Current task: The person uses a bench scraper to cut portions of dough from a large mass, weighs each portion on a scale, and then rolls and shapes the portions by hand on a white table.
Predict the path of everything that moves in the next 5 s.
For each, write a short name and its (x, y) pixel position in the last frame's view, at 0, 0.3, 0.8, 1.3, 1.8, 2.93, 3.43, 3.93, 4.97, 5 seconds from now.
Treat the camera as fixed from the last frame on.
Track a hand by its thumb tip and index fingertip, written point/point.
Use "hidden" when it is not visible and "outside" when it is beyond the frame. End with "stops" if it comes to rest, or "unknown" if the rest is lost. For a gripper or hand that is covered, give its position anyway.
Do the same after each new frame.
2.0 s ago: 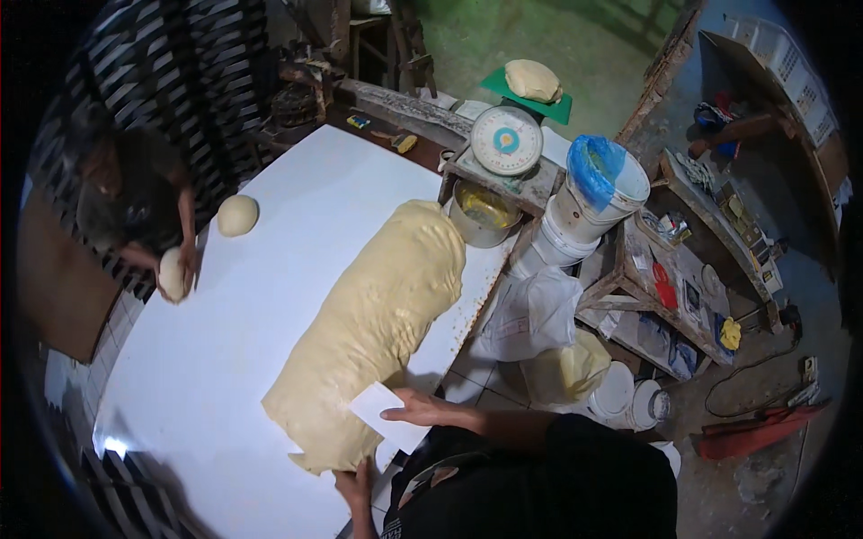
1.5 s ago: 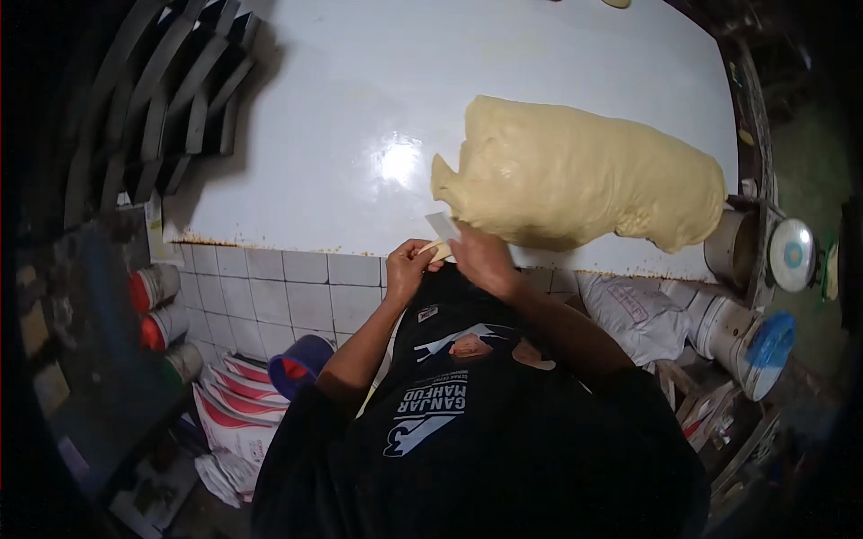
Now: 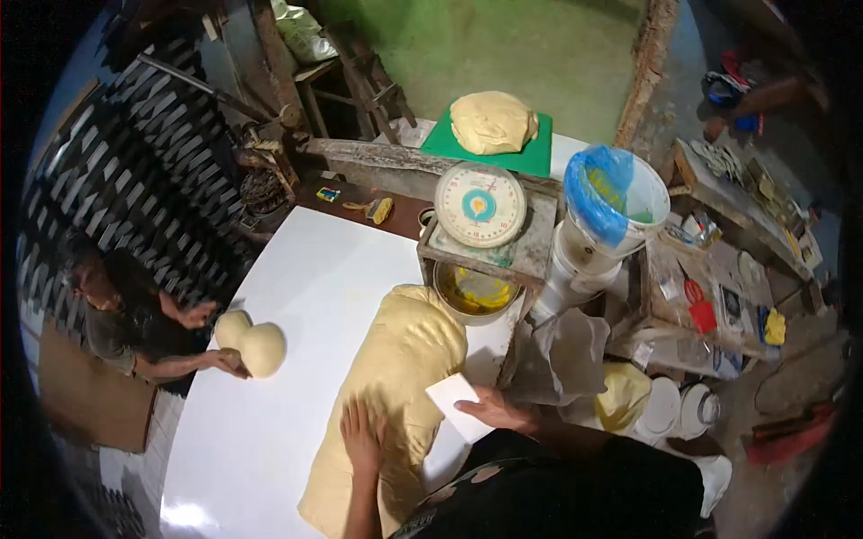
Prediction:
white bench scraper: (460, 407) (423, 439) (559, 141) (478, 106) (376, 425) (343, 519) (350, 521) (379, 528) (502, 364) (503, 364)
dough portion: (492, 121) (492, 121) (492, 121) (444, 130) (224, 420) stops
dough portion: hidden hidden hidden hidden hidden outside outside outside (493, 120) (490, 117)
left hand: (385, 422)/(361, 401) (393, 459)/(369, 439) (384, 339)/(370, 296) (367, 142)/(412, 134) (262, 499)/(257, 515) outside outside outside (469, 92)/(455, 97) (471, 91)/(453, 94)
right hand: (457, 404)/(452, 393) (418, 441)/(418, 428) (559, 128)/(564, 121) (467, 97)/(459, 98) (365, 425)/(358, 416) (355, 525)/(356, 514) (356, 523)/(362, 516) (380, 536)/(385, 528) (509, 355)/(504, 357) (508, 353)/(504, 356)

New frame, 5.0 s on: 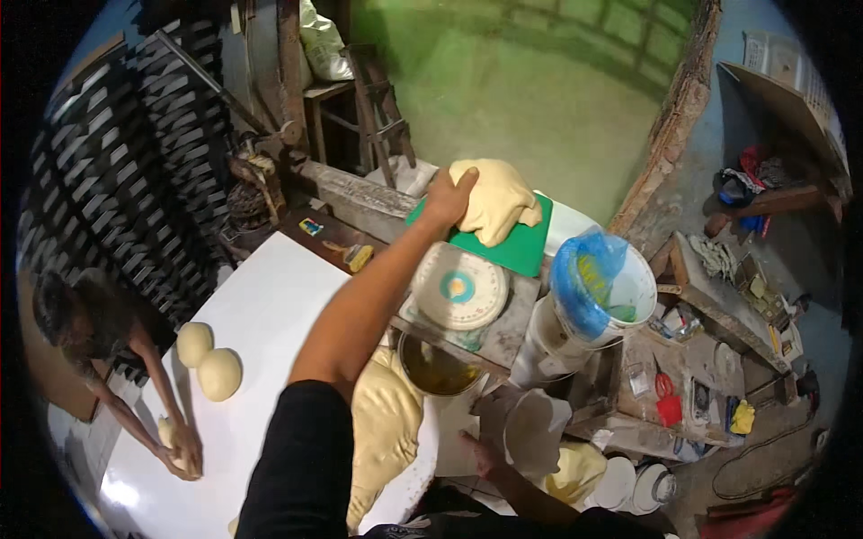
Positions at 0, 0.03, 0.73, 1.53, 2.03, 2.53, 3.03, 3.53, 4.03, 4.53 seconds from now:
white bench scraper: (456, 438) (456, 437) (407, 509) (426, 479) (577, 200) (411, 381) (270, 498) (262, 499) (268, 509) outside
dough portion: (494, 198) (491, 194) (490, 205) (490, 205) (490, 205) (285, 309) (172, 506) stops
left hand: (475, 161)/(459, 160) (477, 160)/(458, 157) outside (313, 537)/(304, 518) (400, 196)/(430, 196) (239, 315)/(279, 281) (255, 505)/(243, 489) outside outside outside
right hand: (464, 431)/(459, 431) (463, 429)/(459, 429) (402, 506)/(400, 497) (420, 481)/(428, 451) (574, 189)/(575, 189) (352, 232)/(329, 248) (261, 496)/(263, 484) (250, 494)/(255, 486) (266, 512)/(274, 508) outside

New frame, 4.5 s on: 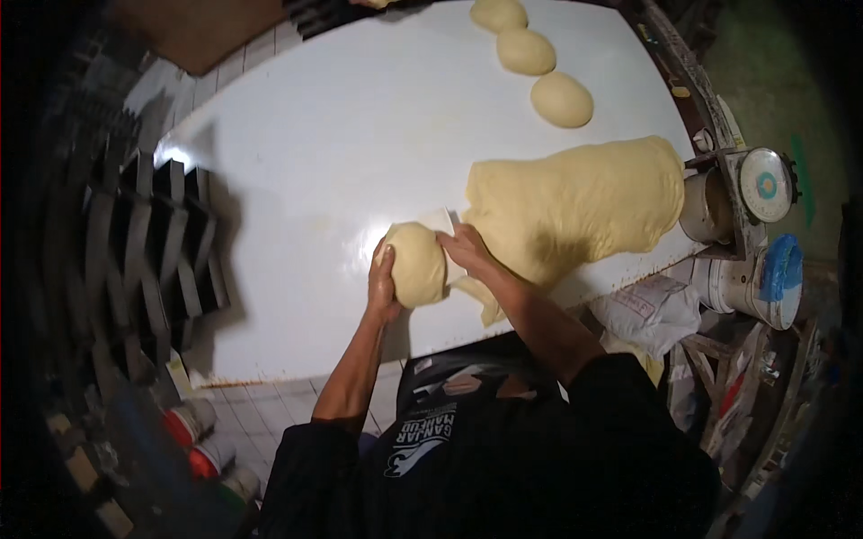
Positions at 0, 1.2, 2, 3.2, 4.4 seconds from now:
white bench scraper: (444, 240) (686, 254) (536, 302) (654, 265) (670, 250)
dough portion: (414, 264) (813, 173) stops
left hand: (389, 244)/(398, 234) (803, 107)/(784, 84) (483, 313)/(474, 312) (815, 206)/(830, 185) (581, 226)/(584, 223)
right hand: (440, 240)/(444, 237) (697, 247)/(684, 243) (534, 296)/(527, 285) (659, 260)/(653, 251) (673, 250)/(671, 242)

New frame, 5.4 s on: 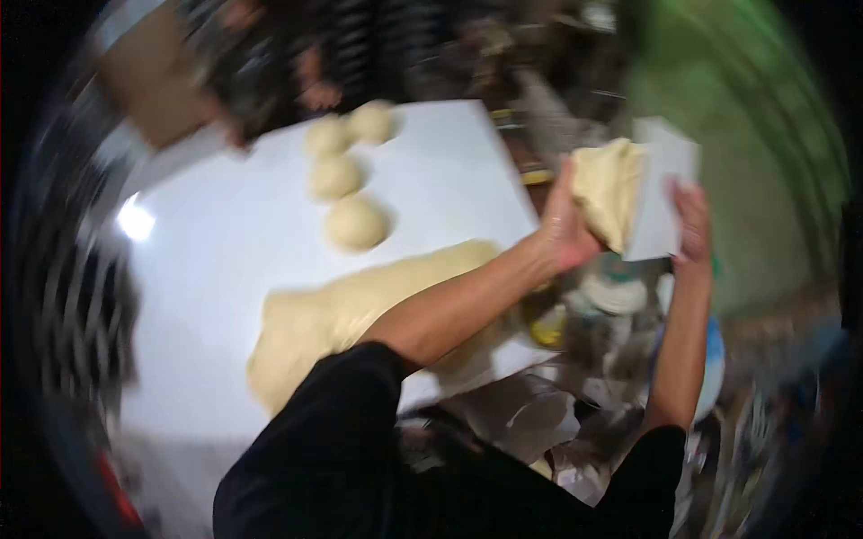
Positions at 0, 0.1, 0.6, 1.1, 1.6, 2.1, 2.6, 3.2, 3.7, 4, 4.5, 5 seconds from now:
white bench scraper: (661, 189) (633, 181) (274, 344) (261, 338) (303, 371) (297, 391) (322, 389) (499, 396) (495, 404) (438, 419) (329, 410) (263, 394)
dough portion: (608, 191) (537, 190) (243, 204) stops
dough portion: hidden hidden (299, 386) (298, 399) (279, 411) (267, 415) (264, 363) (702, 231) stops
left hand: (564, 152)/(621, 167) (441, 168)/(509, 161) (289, 363)/(267, 342) (256, 404)/(261, 402) (246, 418)/(229, 398) (243, 417)/(236, 397) (224, 351)/(251, 342) (704, 184)/(702, 180) (637, 157)/(622, 146) (312, 422)/(319, 417) (299, 412)/(297, 400) (247, 406)/(251, 404)
right hand: (675, 179)/(663, 171) (627, 173)/(605, 167) (279, 349)/(284, 340) (254, 333)/(259, 330) (294, 369)/(304, 364) (288, 388)/(296, 383) (322, 380)/(317, 376) (512, 393)/(504, 386) (510, 396)/(496, 391) (444, 410)/(441, 403) (327, 411)/(335, 402) (260, 400)/(270, 391)

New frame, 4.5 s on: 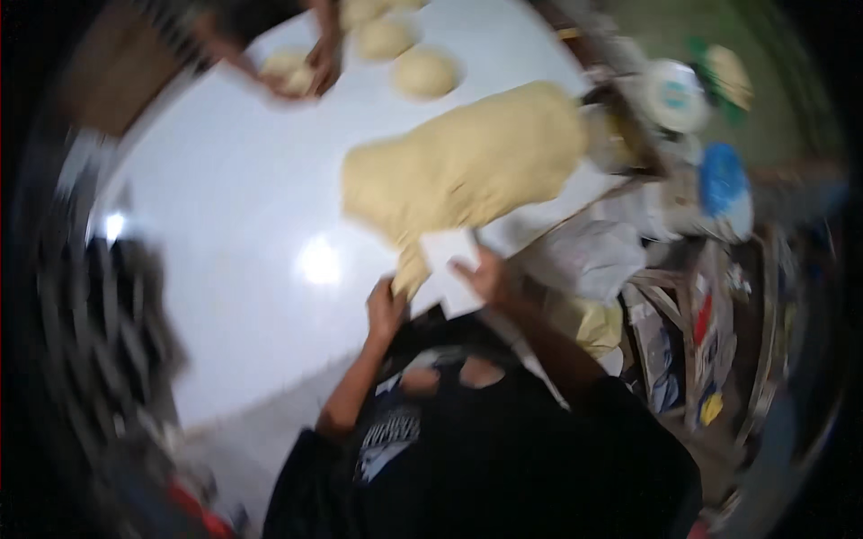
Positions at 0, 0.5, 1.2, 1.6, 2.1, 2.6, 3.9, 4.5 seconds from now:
white bench scraper: (452, 265) (358, 284) (562, 215) (581, 212) (539, 206) (758, 148) (428, 151) (397, 162)
dough portion: hidden hidden hidden hidden hidden hidden (397, 194) (358, 233)
left hand: (403, 290)/(396, 277) (337, 310)/(339, 307) (744, 88)/(754, 69) (644, 108)/(648, 91) (487, 159)/(487, 154) (700, 19)/(701, 31) (404, 144)/(386, 118) (307, 231)/(292, 220)
right hand: (452, 266)/(455, 254) (358, 291)/(365, 277) (566, 210)/(561, 204) (586, 209)/(580, 200) (545, 202)/(540, 196) (766, 144)/(761, 145) (422, 141)/(427, 134) (391, 149)/(397, 154)

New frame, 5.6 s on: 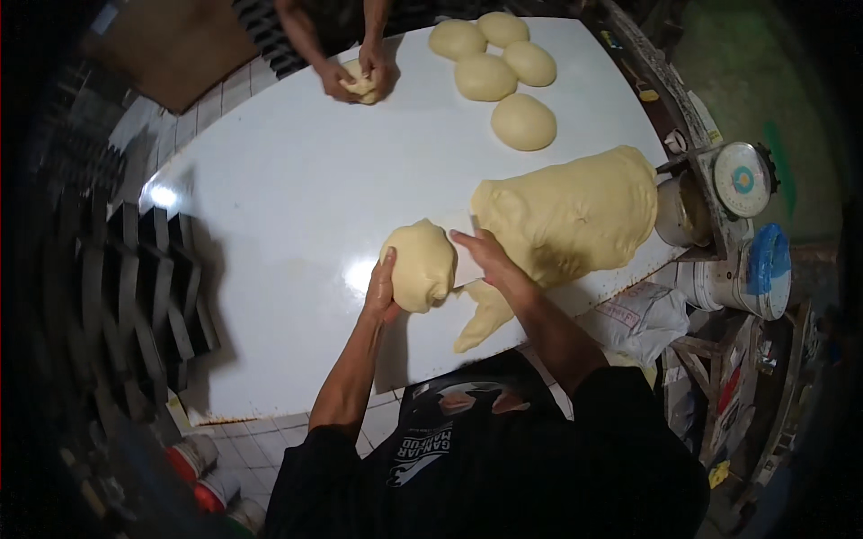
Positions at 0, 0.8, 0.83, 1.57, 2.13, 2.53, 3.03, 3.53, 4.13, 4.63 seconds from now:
white bench scraper: (461, 247) (658, 258) (662, 259) (619, 297) (476, 321) (495, 304) (628, 288) (650, 281) (575, 293) (654, 272)
dough portion: (418, 265) (796, 160) (794, 166) stops
small dough scrap: hidden hidden hidden hidden (463, 333) (454, 297) (807, 169) hidden hidden hidden
left hand: (396, 246)/(412, 239) (791, 127)/(787, 129) (788, 126)/(783, 128) (469, 335)/(448, 338) (456, 347)/(445, 340) (457, 309)/(438, 284) (803, 177)/(809, 157) (694, 181)/(700, 157) (519, 277)/(521, 254) (549, 280)/(548, 278)
right hand: (457, 234)/(459, 235) (670, 257)/(662, 254) (671, 254)/(664, 251) (623, 289)/(614, 283) (487, 333)/(487, 316) (494, 298)/(494, 289) (631, 283)/(620, 279) (655, 276)/(646, 270) (578, 287)/(576, 279) (661, 266)/(649, 259)

